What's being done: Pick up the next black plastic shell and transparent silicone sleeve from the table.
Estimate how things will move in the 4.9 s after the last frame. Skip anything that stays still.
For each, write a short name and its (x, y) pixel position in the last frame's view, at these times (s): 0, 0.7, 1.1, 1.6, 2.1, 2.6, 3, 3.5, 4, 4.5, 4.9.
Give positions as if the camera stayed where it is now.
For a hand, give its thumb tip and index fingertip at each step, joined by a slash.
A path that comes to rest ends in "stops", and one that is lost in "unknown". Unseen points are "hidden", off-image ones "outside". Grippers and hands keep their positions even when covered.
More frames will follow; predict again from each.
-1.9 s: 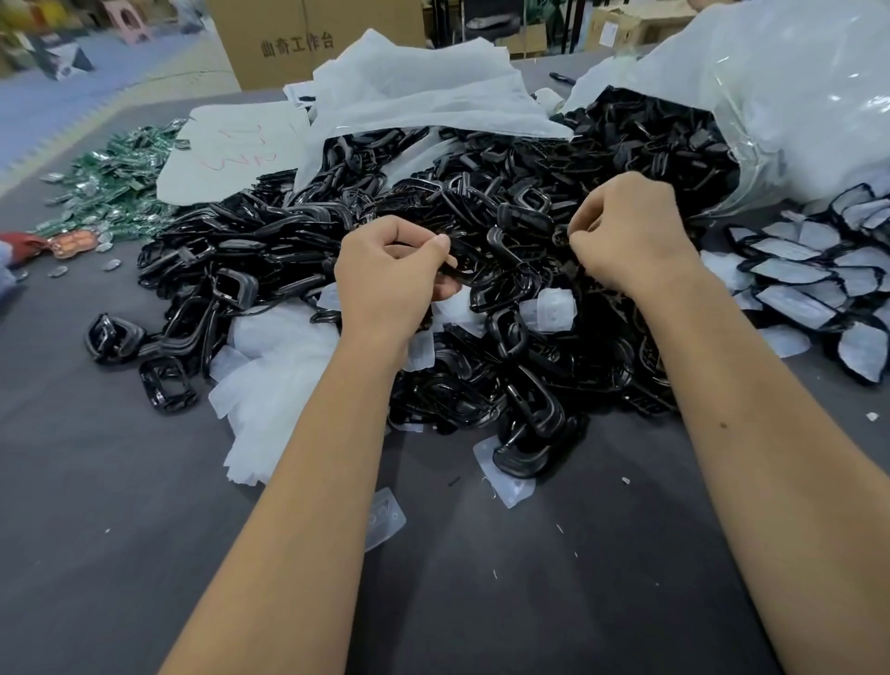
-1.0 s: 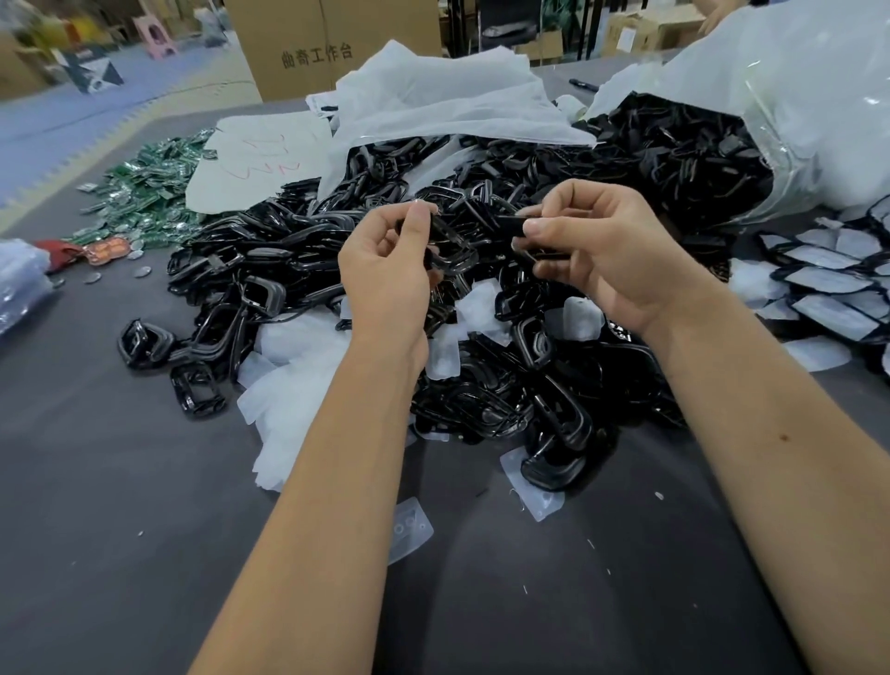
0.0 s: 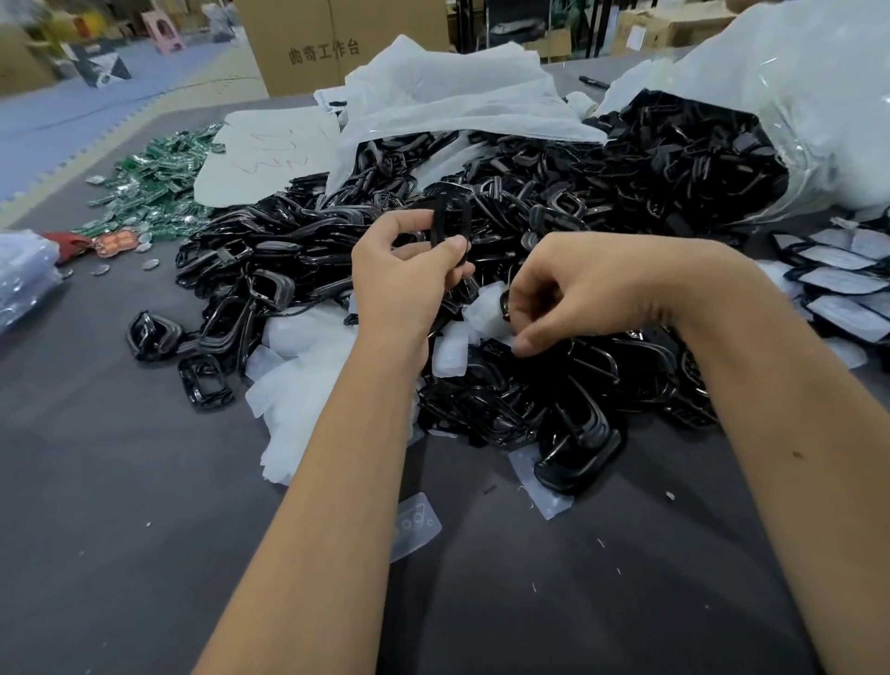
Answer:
black plastic shell: (448, 228) (465, 241) (464, 240) (474, 246) (485, 243) (484, 242) (485, 242) (480, 242) (481, 240) (486, 247) (473, 245)
small black plastic insert: (515, 334) (520, 224) (529, 203) (518, 226) (498, 239) (497, 239) (495, 242) (486, 238) (484, 239) (488, 244) (476, 244)
left hand: (459, 245)/(440, 226) (440, 268)/(457, 228) (441, 271)/(448, 236) (448, 269)/(460, 239) (468, 259)/(485, 224) (463, 259)/(484, 221) (462, 261)/(484, 223) (470, 252)/(468, 225) (474, 253)/(472, 244) (477, 263)/(480, 247) (465, 257)/(468, 241)
right hand: (515, 349)/(530, 340) (506, 235)/(529, 219) (537, 208)/(506, 213) (541, 242)/(496, 226) (508, 240)/(521, 234) (508, 242)/(524, 236) (509, 241)/(514, 234) (492, 235)/(516, 228) (486, 243)/(497, 242) (491, 254)/(506, 253) (492, 245)/(505, 241)

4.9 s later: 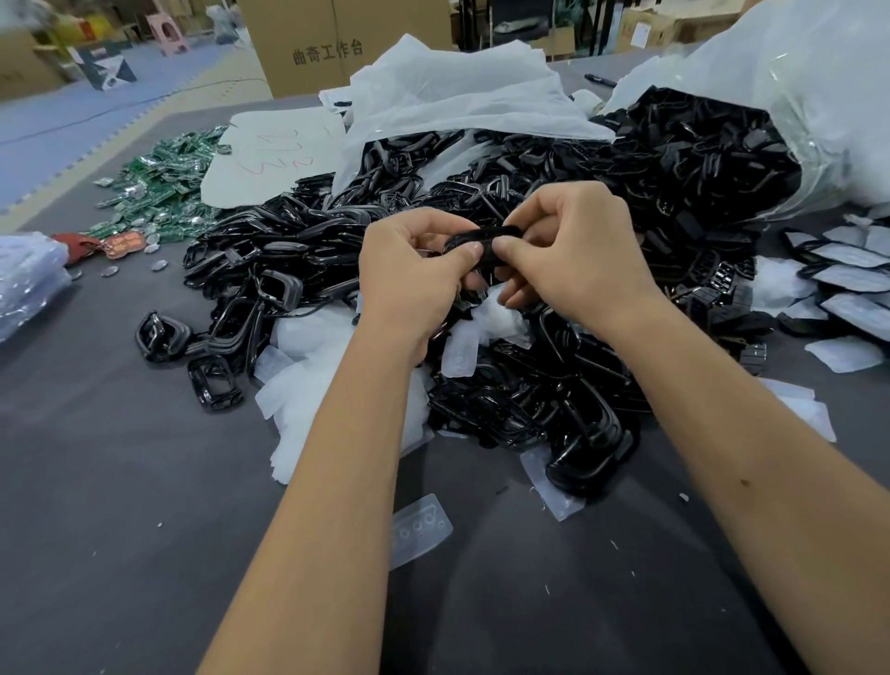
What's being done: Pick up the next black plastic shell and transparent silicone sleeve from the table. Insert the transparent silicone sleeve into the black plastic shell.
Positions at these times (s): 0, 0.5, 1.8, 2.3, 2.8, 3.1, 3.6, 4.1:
black plastic shell: (483, 245) (427, 218) (470, 238) (476, 239) (484, 240) (485, 243) stops
small black plastic insert: (485, 244) (430, 218) (473, 238) hidden hidden hidden hidden hidden
transparent silicone sleeve: (460, 351) (464, 348) (523, 208) (488, 244) stops
left hand: (474, 257)/(478, 241) (419, 233)/(412, 216) (459, 256)/(463, 226) (462, 258)/(472, 220) (461, 261)/(487, 222) (466, 260)/(489, 224) (470, 261)/(494, 225) (477, 254)/(494, 223)
right hand: (501, 245)/(515, 240) (454, 360)/(470, 338) (525, 221)/(513, 231) (501, 236)/(507, 235) (505, 225)/(525, 231) (503, 233)/(523, 239) stops

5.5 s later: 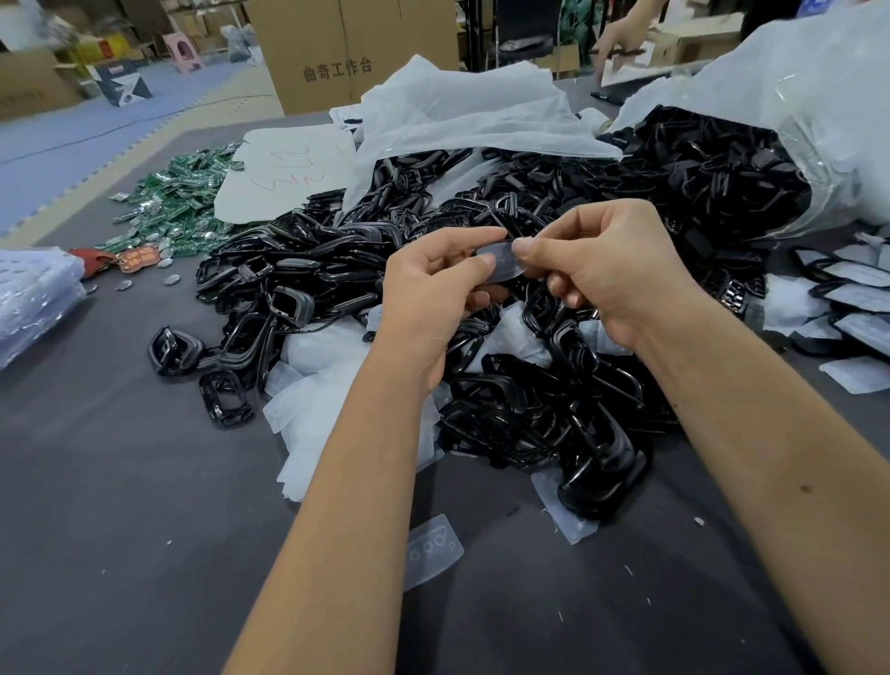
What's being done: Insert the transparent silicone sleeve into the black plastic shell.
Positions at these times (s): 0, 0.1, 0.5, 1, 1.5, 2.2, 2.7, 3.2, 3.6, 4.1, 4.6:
black plastic shell: (498, 263) (496, 262) (498, 261) (497, 267) (498, 265) (494, 261) (504, 254) (499, 259) (491, 260) (492, 239) (496, 249)
left hand: (489, 264)/(506, 240) (486, 266)/(503, 239) (484, 265)/(498, 244) (480, 267)/(494, 247) (491, 275)/(493, 250) (483, 260)/(484, 251) (505, 264)/(497, 250) (489, 261)/(490, 250) (486, 263)/(484, 254) (456, 226)/(483, 249) (483, 244)/(489, 249)
right hand: (514, 250)/(534, 256) (512, 251)/(536, 256) (509, 249)/(536, 242) (508, 259)/(515, 263) (508, 258)/(516, 261) (522, 240)/(537, 236) (523, 242)/(526, 246) (517, 249)/(514, 252) (548, 243)/(518, 226) (511, 261)/(509, 258) (518, 255)/(512, 235)

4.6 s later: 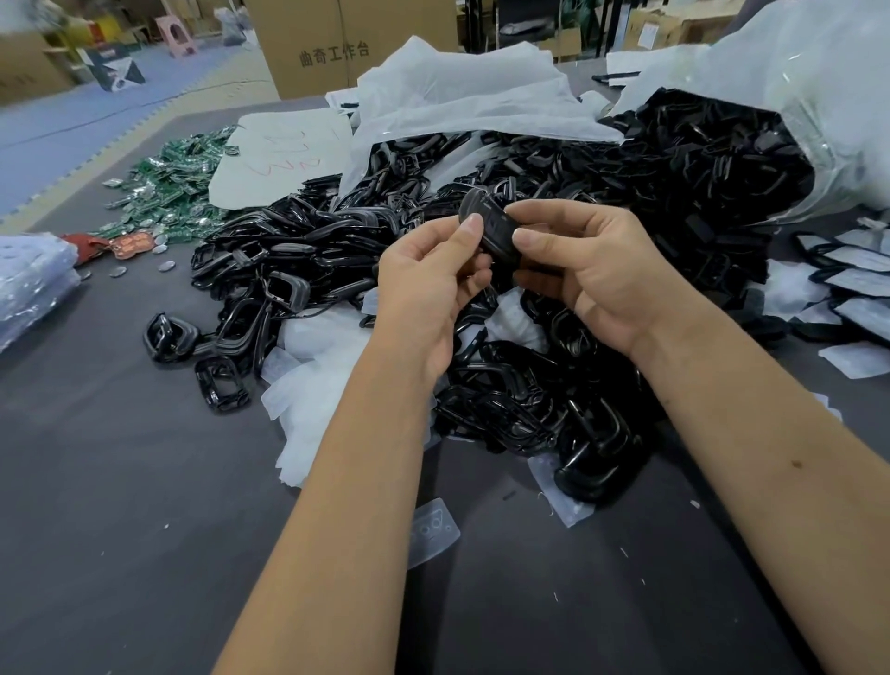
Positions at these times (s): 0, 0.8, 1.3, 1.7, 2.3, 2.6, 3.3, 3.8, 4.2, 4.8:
black plastic shell: (494, 232) (498, 248) (507, 246) (505, 248) (504, 230) (502, 227) (497, 235) (501, 244) stops
transparent silicone sleeve: hidden hidden (509, 245) (506, 247) (503, 230) (500, 227) (497, 235) (504, 244) stops
left hand: (480, 227)/(486, 232) (462, 216)/(476, 246) (490, 247)/(495, 236) (498, 250)/(493, 240) (479, 226)/(467, 236) (485, 227)/(477, 229) (473, 235)/(470, 240) (492, 242)/(485, 237) (485, 250)/(481, 245) (481, 252)/(486, 242)
right hand: (516, 239)/(510, 218) (524, 247)/(507, 230) (534, 223)/(518, 249) (526, 233)/(518, 253) (525, 216)/(531, 232) (523, 214)/(528, 229) (517, 226)/(521, 238) (530, 234)/(519, 241) (545, 223)/(510, 257) (520, 234)/(503, 219)

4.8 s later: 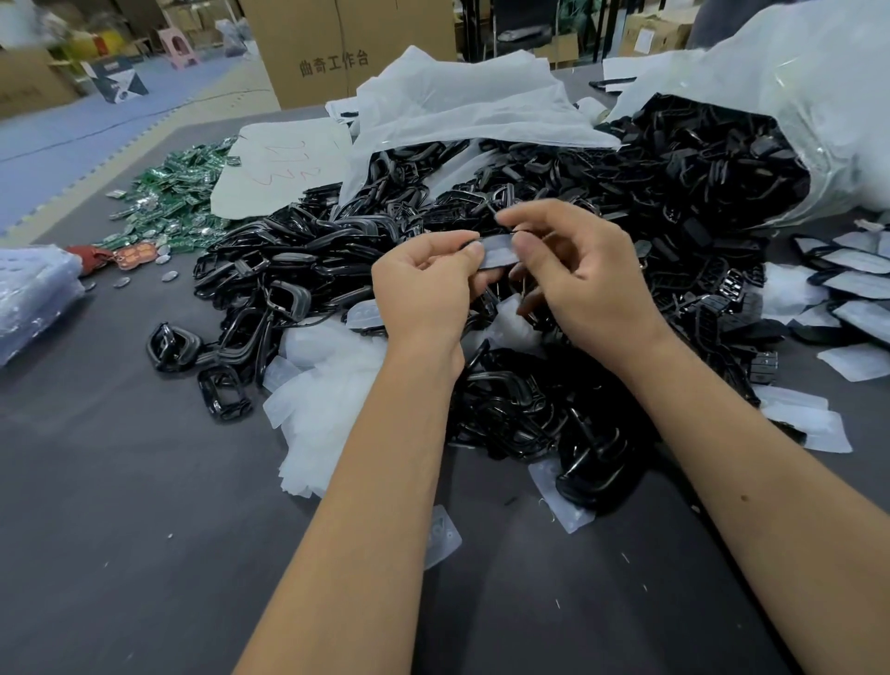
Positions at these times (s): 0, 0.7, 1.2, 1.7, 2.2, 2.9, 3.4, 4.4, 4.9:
black plastic shell: (498, 252) (495, 241) (487, 241) (489, 239) (495, 245) (498, 252) (499, 254) (516, 237) (504, 257)
left hand: (479, 260)/(485, 249) (480, 245)/(482, 244) (469, 248)/(469, 230) (471, 244)/(467, 226) (471, 236)/(474, 228) (477, 238)/(479, 234) (479, 238)/(485, 243) (490, 230)/(491, 226) (473, 235)/(491, 242)
right hand: (517, 242)/(501, 227) (525, 245)/(506, 243) (522, 256)/(511, 234) (528, 251)/(517, 229) (530, 256)/(521, 227) (522, 266)/(509, 240) (522, 274)/(508, 243) (534, 229)/(503, 279) (522, 249)/(521, 250)

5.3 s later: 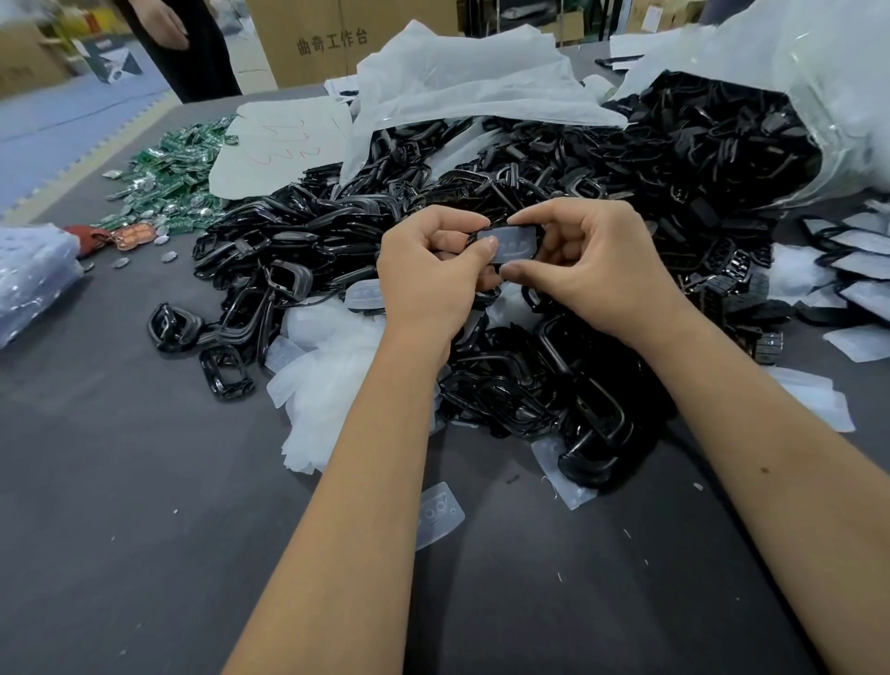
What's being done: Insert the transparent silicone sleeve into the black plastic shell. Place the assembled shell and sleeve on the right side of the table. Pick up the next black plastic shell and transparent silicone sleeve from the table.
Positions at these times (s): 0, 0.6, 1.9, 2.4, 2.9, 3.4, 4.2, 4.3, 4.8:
black plastic shell: (508, 245) (506, 248) hidden (544, 268) hidden hidden hidden hidden hidden
black plastic shell: hidden hidden hidden (547, 263) (488, 240) (498, 240) (470, 233) (468, 232) (494, 241)
small black plastic insert: hidden hidden hidden hidden hidden (623, 234) (534, 229) (533, 228) (552, 235)
left hand: (486, 248)/(483, 231) (484, 252)/(482, 237) (803, 267)/(823, 258) (529, 281)/(537, 275) (459, 246)/(480, 232) (491, 224)/(489, 232) (457, 241)/(465, 217) (460, 245)/(472, 215) (457, 247)/(477, 234)
right hand: (501, 267)/(510, 229) (502, 275)/(505, 231) (869, 247)/outside (573, 271)/(556, 254) (579, 249)/(573, 248) (615, 237)/(608, 232) (552, 234)/(544, 215) (553, 234)/(544, 215) (554, 227)/(581, 230)

